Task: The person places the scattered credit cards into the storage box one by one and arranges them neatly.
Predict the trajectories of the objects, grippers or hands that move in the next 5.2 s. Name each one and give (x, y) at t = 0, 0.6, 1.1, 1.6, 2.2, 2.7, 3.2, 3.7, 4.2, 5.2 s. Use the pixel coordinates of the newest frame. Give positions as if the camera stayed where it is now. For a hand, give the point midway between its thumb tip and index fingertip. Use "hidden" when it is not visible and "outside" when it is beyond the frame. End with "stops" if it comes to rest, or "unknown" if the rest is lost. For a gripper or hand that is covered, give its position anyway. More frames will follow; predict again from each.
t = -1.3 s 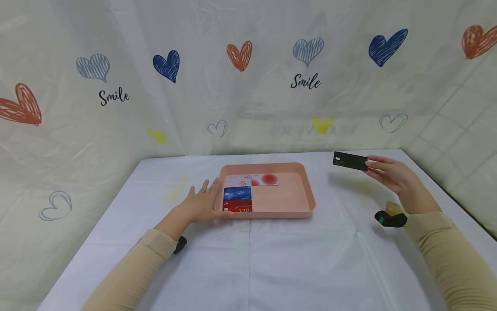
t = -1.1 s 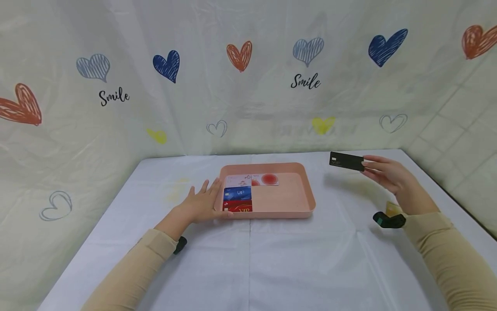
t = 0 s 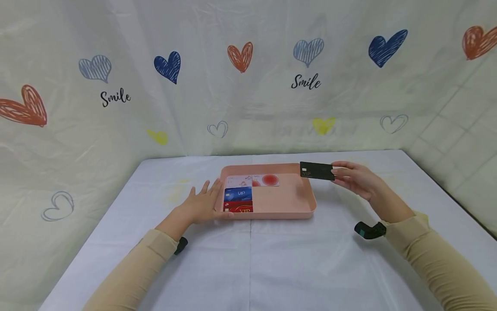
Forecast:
black credit card: (318, 171) (297, 176) (283, 182) (273, 182) (267, 188) (266, 190) stops
right hand: (339, 168) (316, 172) (302, 177) (291, 178) (283, 183) (282, 185) (281, 190) (281, 193) (281, 194) (291, 182)

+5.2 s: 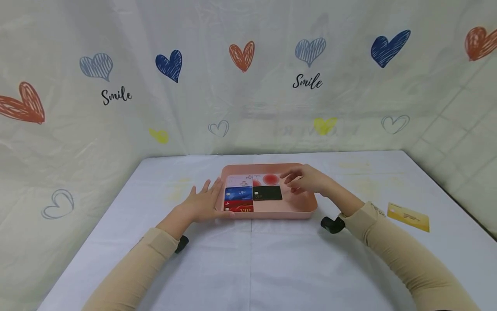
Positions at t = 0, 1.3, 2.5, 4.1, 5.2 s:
right hand: (292, 181) (368, 183) unknown

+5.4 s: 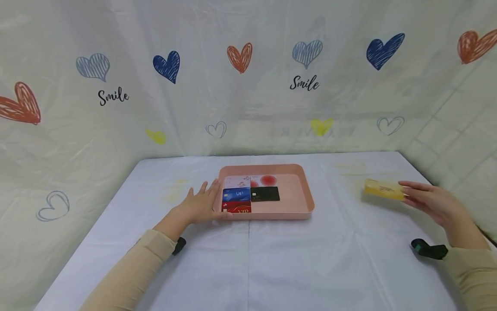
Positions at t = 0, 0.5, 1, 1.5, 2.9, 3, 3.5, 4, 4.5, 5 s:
gold VIP card: (384, 191) (361, 184) (345, 182) (321, 182) (271, 196) (269, 196) (268, 200) (268, 204) stops
right hand: (408, 187) (382, 180) (364, 176) (337, 174) (287, 188) (284, 189) (282, 193) (283, 198) (285, 205) (286, 206)

